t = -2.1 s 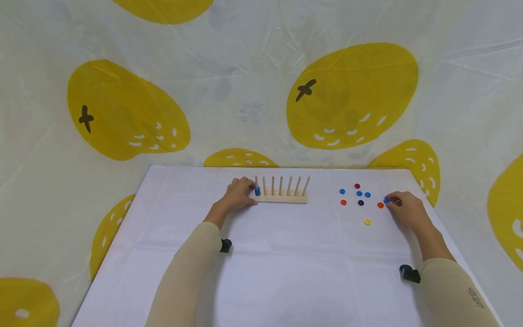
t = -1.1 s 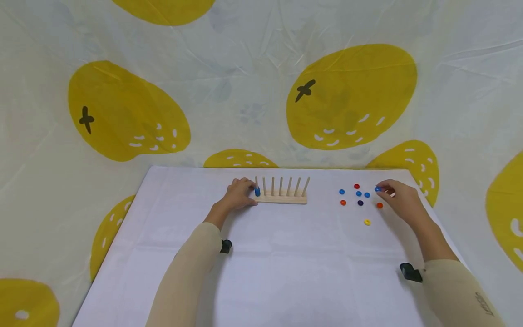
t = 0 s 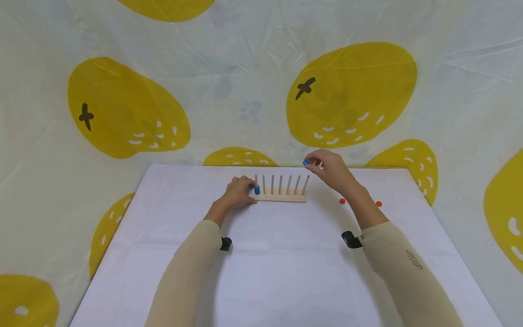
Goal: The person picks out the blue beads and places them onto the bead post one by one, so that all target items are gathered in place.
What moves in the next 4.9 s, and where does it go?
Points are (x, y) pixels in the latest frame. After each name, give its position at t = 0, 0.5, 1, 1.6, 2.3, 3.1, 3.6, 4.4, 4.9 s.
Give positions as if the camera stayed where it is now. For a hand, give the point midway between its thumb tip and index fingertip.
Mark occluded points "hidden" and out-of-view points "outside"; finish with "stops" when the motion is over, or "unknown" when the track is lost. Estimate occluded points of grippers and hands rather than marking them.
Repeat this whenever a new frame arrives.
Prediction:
blue bead: (306, 163) (273, 168) (258, 172) (256, 176) (255, 176) (256, 186) stops
right hand: (311, 164) (278, 169) (263, 173) (260, 177) (260, 177) (267, 173) (304, 170) (367, 185) (372, 194)

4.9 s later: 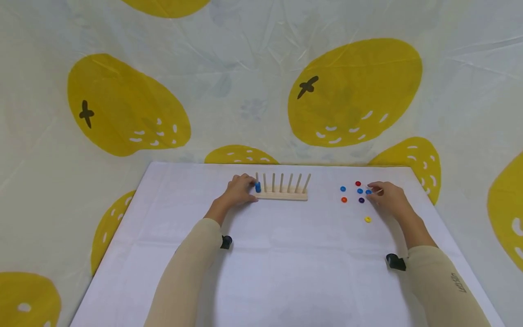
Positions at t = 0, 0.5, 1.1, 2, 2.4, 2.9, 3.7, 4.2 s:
blue bead: (369, 192) (368, 192) (370, 193) (352, 173) (327, 164) (286, 163) (257, 171) (256, 173)
right hand: (374, 192) (374, 194) (376, 194) (357, 176) (332, 166) (292, 166) (262, 173) (261, 175)

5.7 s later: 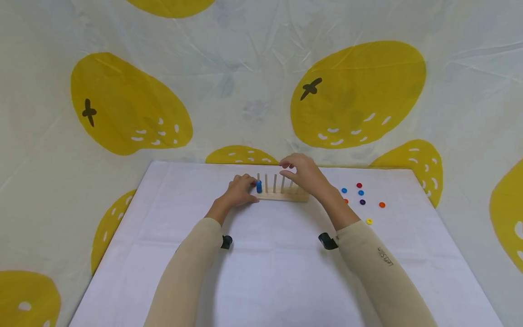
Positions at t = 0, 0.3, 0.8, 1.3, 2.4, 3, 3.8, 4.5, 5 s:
blue bead: (361, 193) (361, 193) (361, 193) (361, 193) (360, 192) (363, 193) (346, 176) (308, 167) (282, 169)
right hand: (285, 170) (310, 171) (358, 183) (367, 191) (367, 195) (369, 196) (352, 178) (313, 170) (286, 172)

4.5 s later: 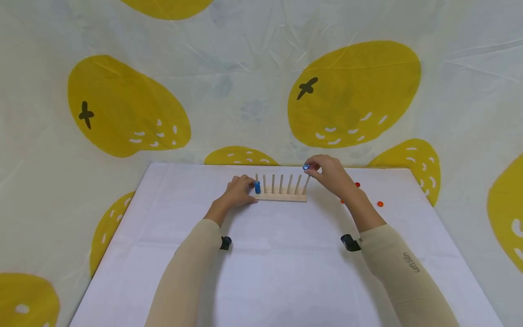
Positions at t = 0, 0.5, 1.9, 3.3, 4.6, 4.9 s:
blue bead: (306, 167) (280, 169) (257, 175) (257, 182) stops
right hand: (311, 170) (284, 171) (261, 177) (293, 170) (348, 187) (349, 190)

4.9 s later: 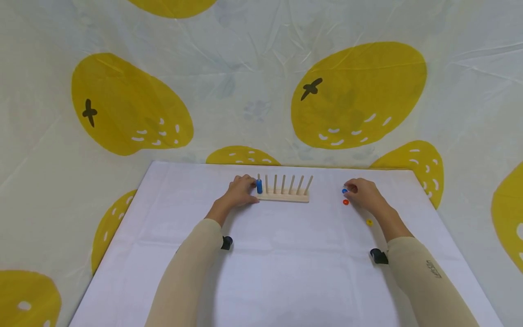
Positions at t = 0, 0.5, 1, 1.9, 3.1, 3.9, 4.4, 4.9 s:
blue bead: (345, 191) (345, 191) (344, 186) (318, 167) (262, 171) (258, 175) (258, 177) (260, 180)
right hand: (351, 191) (351, 194) (350, 188) (323, 168) (267, 173) (264, 177) (265, 177) (268, 174)

